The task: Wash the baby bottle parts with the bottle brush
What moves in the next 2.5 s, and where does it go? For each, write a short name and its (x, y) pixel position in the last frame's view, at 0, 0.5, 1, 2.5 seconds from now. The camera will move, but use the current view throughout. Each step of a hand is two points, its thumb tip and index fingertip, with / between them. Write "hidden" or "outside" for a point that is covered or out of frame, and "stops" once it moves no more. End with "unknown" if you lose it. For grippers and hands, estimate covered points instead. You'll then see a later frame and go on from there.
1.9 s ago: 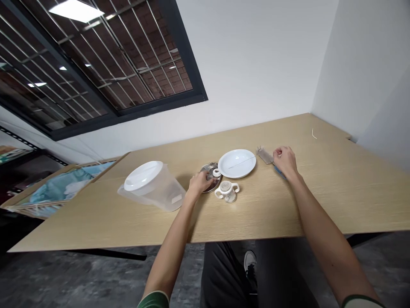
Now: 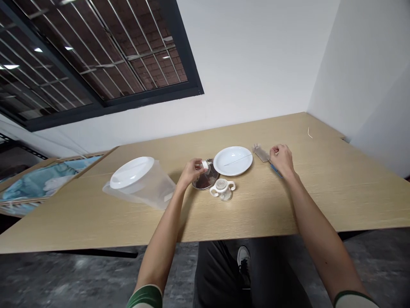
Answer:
small white bottle cap ring: (204, 165) (227, 163) (240, 162) (228, 168)
left hand: (209, 169)/(203, 162) (227, 172)/(225, 158) (240, 171)/(240, 159) (224, 173)/(227, 163)
right hand: (272, 151)/(271, 152) (243, 161)/(241, 152) (245, 166)/(238, 157) (231, 173)/(231, 164)

